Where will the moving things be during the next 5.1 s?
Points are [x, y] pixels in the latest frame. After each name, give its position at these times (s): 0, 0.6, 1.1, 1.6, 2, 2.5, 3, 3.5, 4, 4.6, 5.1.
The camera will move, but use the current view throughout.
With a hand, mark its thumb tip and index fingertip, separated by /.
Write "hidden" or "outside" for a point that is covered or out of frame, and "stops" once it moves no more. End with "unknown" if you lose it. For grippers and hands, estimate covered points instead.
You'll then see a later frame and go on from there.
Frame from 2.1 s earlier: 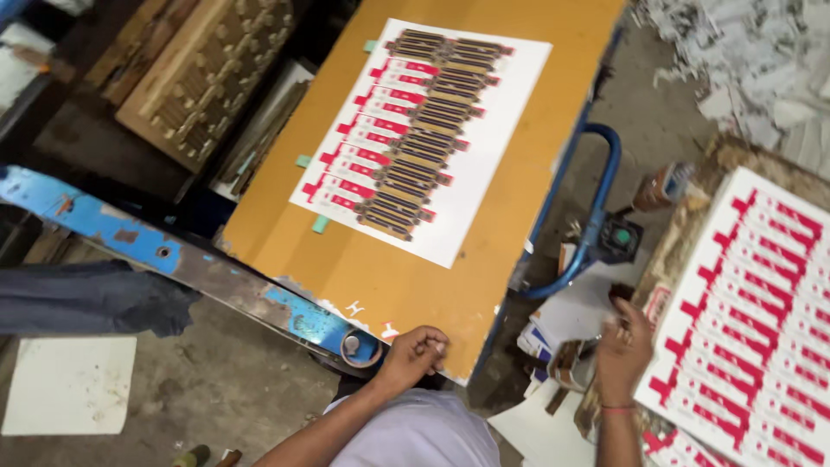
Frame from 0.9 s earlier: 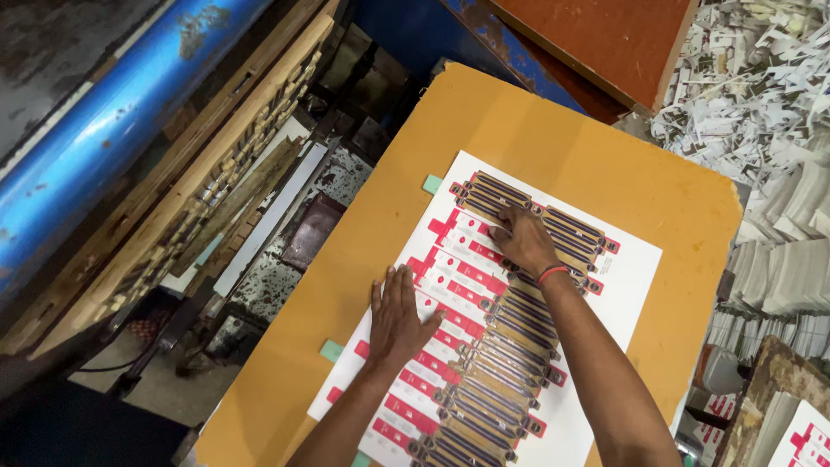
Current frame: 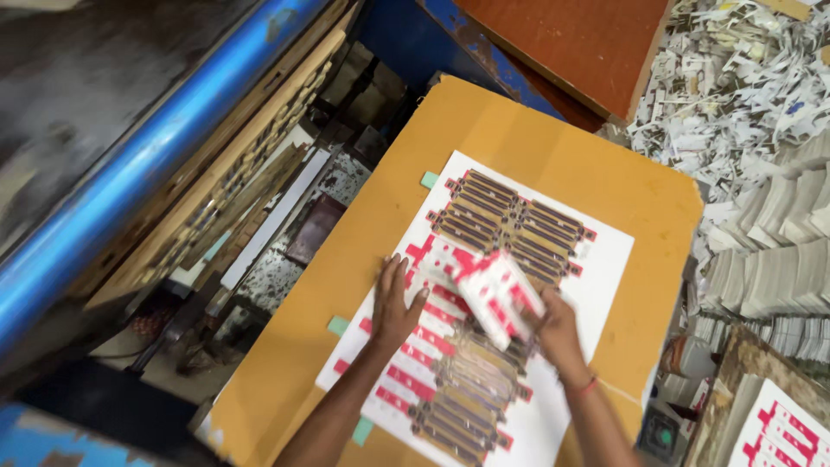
red and white carton blank: [501, 297] outside outside outside outside outside outside outside outside outside outside
left hand: [427, 287]/[404, 254] outside/[424, 459] outside outside outside outside outside outside outside outside outside
right hand: [516, 305]/[517, 283] outside outside outside outside outside outside outside outside outside outside

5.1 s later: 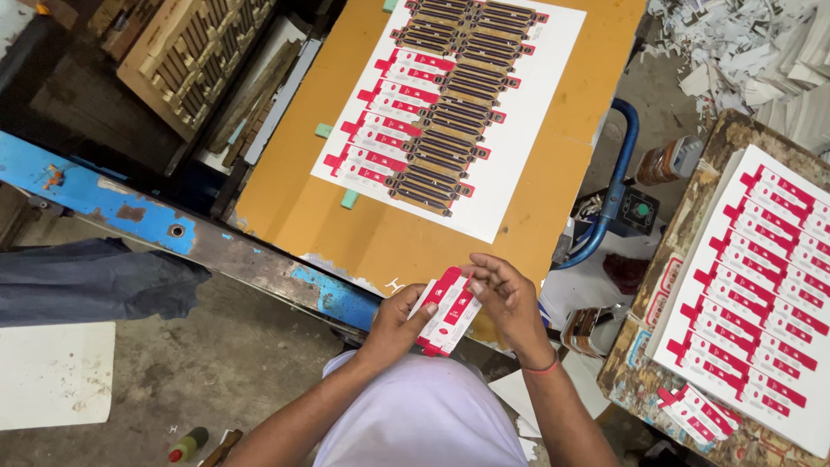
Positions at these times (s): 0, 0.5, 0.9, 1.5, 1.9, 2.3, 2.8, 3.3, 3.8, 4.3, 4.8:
red and white carton blank: [445, 311] [444, 312] [445, 318] [447, 319] [448, 321] [441, 317] [446, 337] [446, 341] [445, 333] [442, 321] [445, 321]
left hand: [433, 307]/[438, 296] [432, 304]/[437, 294] [436, 305]/[443, 294] [436, 306]/[440, 296] [435, 309]/[443, 294] [423, 306]/[427, 297] [430, 324]/[433, 306] [430, 335]/[434, 320] [426, 321]/[417, 321] [433, 321]/[434, 318] [431, 308]/[430, 302]
right hand: [477, 286]/[474, 263] [493, 273]/[496, 245] [452, 298]/[454, 292] [451, 301]/[451, 285] [454, 301]/[458, 292] [470, 291]/[479, 273] [480, 322]/[474, 305] [467, 340]/[463, 323] [467, 334]/[476, 335] [458, 321]/[456, 295] [457, 325]/[465, 321]

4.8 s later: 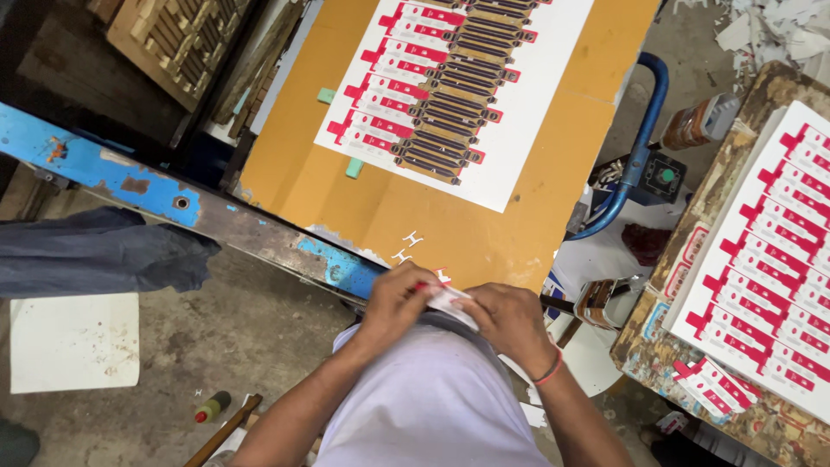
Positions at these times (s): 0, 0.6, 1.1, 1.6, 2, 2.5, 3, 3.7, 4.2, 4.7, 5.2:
red and white carton blank: [449, 301] [449, 288] [444, 291] [446, 282] [447, 285] [441, 301] [498, 324] [688, 384] [701, 381] stops
left hand: [435, 288]/[434, 282] [439, 294]/[430, 260] [433, 289]/[429, 278] [439, 291]/[422, 244] [445, 296]/[427, 246] [420, 276]/[422, 273] [476, 314]/[486, 304] [525, 299]/[542, 288] [506, 298]/[521, 286] [432, 263]/[425, 230] [401, 128]/[356, 87]
right hand: [461, 305]/[470, 301] [453, 308]/[470, 269] [463, 302]/[465, 292] [455, 307]/[465, 270] [453, 306]/[460, 281] [468, 299]/[468, 293] [540, 331]/[532, 319] [723, 405]/[727, 404] [735, 399]/[741, 399] [569, 218]/[572, 206] [430, 52]/[433, 38]

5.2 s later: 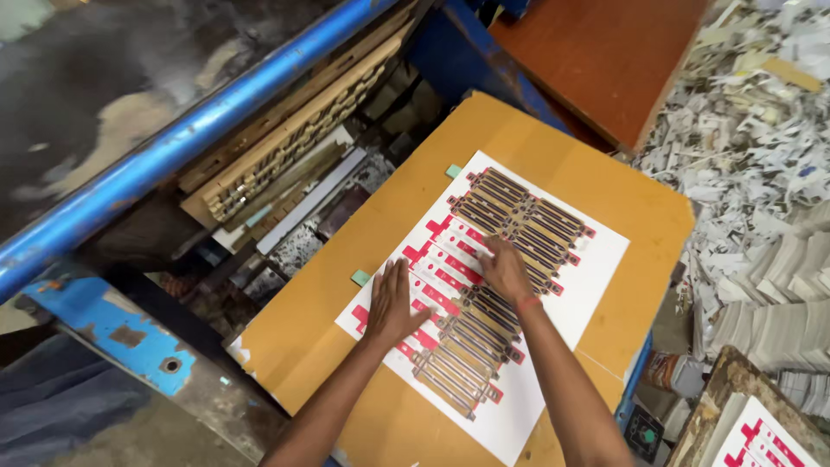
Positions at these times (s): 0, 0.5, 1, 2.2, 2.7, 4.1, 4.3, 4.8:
red and white carton blank: [462, 241] [457, 223] [489, 226] outside outside outside outside outside
left hand: [432, 311]/[401, 259] [442, 279]/[407, 234] [436, 283]/[405, 241] outside/[456, 461] outside outside outside outside
right hand: [481, 253]/[485, 239] [470, 215]/[476, 207] [520, 213]/[521, 226] outside outside outside outside outside

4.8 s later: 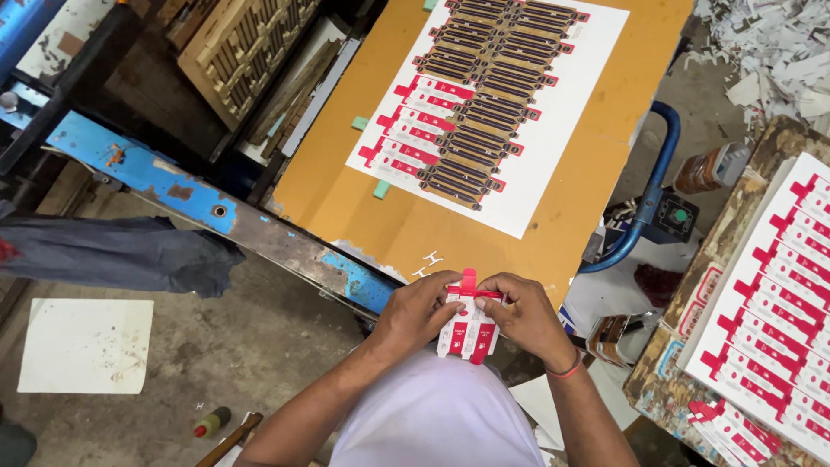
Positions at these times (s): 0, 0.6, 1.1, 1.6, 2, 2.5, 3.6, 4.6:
red and white carton blank: [468, 319] [467, 323] [474, 305] [471, 308] [462, 258] [456, 300] [470, 311] [471, 315]
left hand: [461, 307]/[457, 273] [460, 303]/[455, 298] [460, 313]/[458, 306] [459, 311]/[457, 304] [429, 274]/[425, 267] [448, 294]/[456, 282] [458, 295]/[464, 284] [460, 299]/[466, 286]
right hand: [478, 302]/[479, 294] [469, 311]/[467, 281] [471, 313]/[474, 281] [472, 310]/[469, 303] [516, 286]/[524, 265] [493, 299]/[501, 279] [478, 294]/[481, 278] [481, 298]/[491, 275]

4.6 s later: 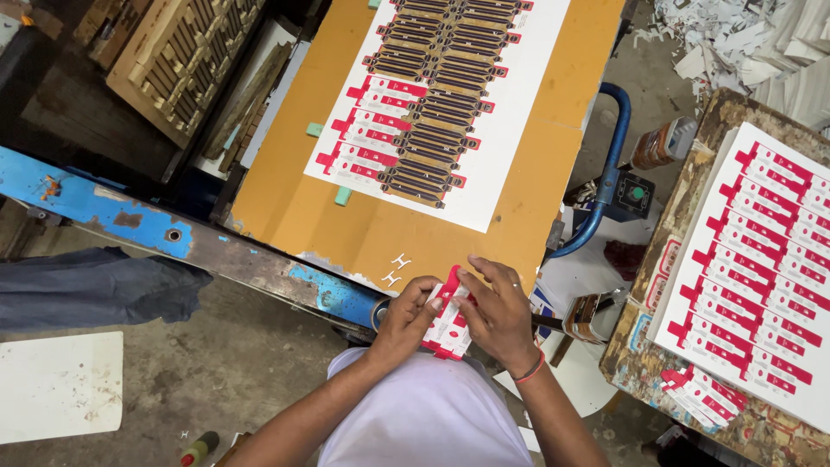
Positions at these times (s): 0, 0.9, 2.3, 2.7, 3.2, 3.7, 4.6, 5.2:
red and white carton blank: [449, 317] [459, 326] [452, 342] [456, 334] [453, 326] [461, 300] [443, 307] [455, 302]
left hand: [437, 301]/[443, 287] [445, 317]/[454, 291] [435, 330]/[439, 322] [440, 320]/[439, 318] [427, 294]/[426, 301] [434, 299]/[435, 293] [415, 288]/[416, 291] [424, 299]/[426, 293]
right hand: [456, 299]/[464, 275] [459, 301]/[470, 277] [473, 339]/[468, 322] [482, 328]/[479, 317] [488, 324]/[488, 322] [492, 305]/[489, 285] [478, 315]/[480, 310] [490, 315]/[491, 305]

